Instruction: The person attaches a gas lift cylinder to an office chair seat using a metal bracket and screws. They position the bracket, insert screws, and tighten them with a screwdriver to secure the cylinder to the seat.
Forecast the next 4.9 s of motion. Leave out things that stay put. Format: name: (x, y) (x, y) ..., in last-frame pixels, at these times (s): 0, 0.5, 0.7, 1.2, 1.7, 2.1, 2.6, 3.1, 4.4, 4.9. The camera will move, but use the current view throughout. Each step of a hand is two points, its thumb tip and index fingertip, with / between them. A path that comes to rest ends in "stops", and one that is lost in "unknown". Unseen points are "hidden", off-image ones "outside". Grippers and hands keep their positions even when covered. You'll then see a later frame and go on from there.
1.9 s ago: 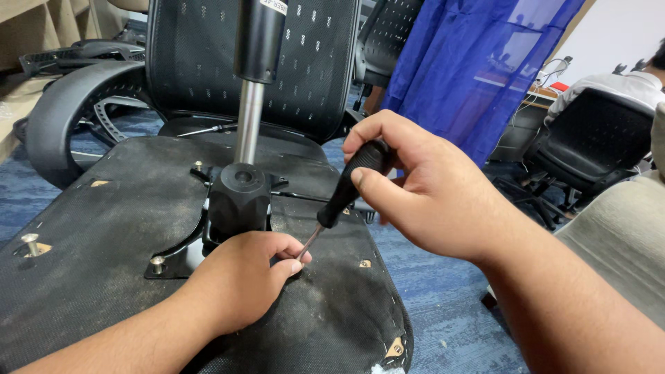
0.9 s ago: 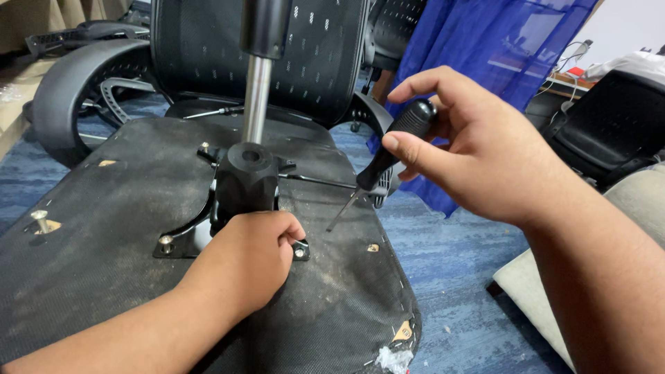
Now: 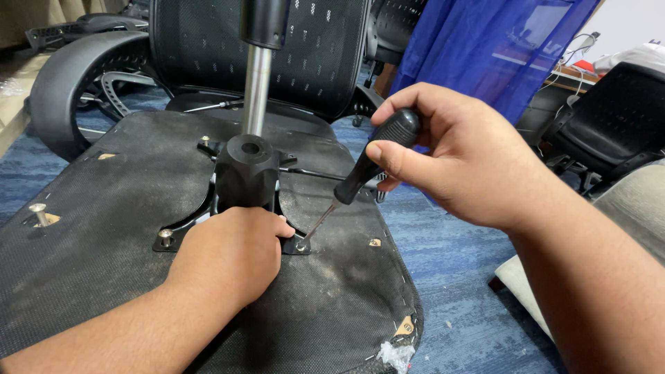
black-handled screwdriver: (361, 175) (361, 174) (359, 175) (352, 173) (346, 179) (346, 172) (339, 172) (335, 171) (346, 173) (345, 173)
left hand: (267, 237)/(286, 236) (267, 236)/(286, 235) (269, 238)/(288, 235) (283, 235)/(290, 235) (313, 234)/(321, 225) (308, 230)/(320, 224) (307, 230)/(317, 226) (309, 230)/(313, 235) (313, 233)/(314, 228) (313, 231)/(312, 233)
right hand: (373, 154)/(375, 128) (372, 152)/(372, 125) (373, 156)/(372, 128) (373, 129)/(350, 100) (349, 114)/(357, 121) (357, 119)/(347, 121) (333, 99)/(346, 112) (331, 117)/(325, 124) (367, 143)/(354, 123) (362, 125)/(355, 123)

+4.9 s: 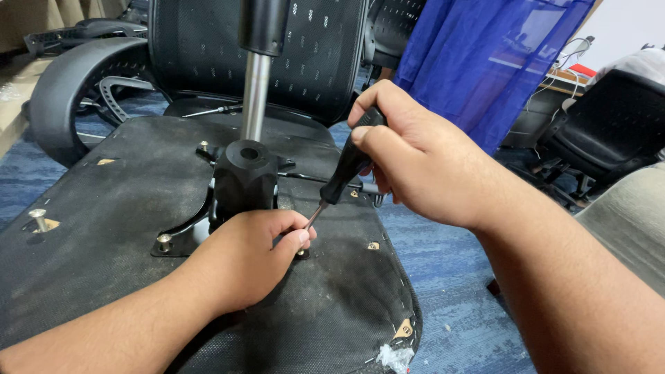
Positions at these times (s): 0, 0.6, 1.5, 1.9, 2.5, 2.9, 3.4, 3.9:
black-handled screwdriver: (342, 178) (365, 174) (358, 177) (356, 178) (355, 179) (351, 179) (351, 179) (381, 123)
left hand: (312, 235)/(310, 236) (281, 232)/(303, 216) (284, 233)/(304, 218) (287, 232)/(305, 218) (281, 236)/(305, 220) (283, 236)/(303, 217) (283, 234)/(303, 217) (259, 178)/(262, 196)
right hand: (359, 131)/(352, 129) (380, 123)/(382, 118) (367, 135)/(374, 132) (363, 138)/(370, 133) (363, 142)/(364, 135) (350, 132)/(371, 138) (332, 138)/(380, 136) (409, 72)/(430, 58)

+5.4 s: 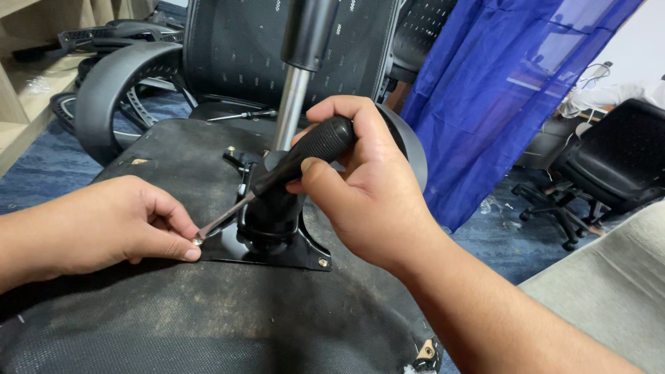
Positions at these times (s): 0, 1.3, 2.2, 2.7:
black-handled screwdriver: (279, 176) (212, 142) (223, 145) (229, 147)
left hand: (198, 257)/(194, 252) (179, 207)/(203, 200) (216, 205)/(228, 213) (212, 209)/(223, 210)
right hand: (304, 166)/(312, 119) (190, 95)/(207, 72) (198, 64)/(224, 57) (221, 89)/(224, 73)

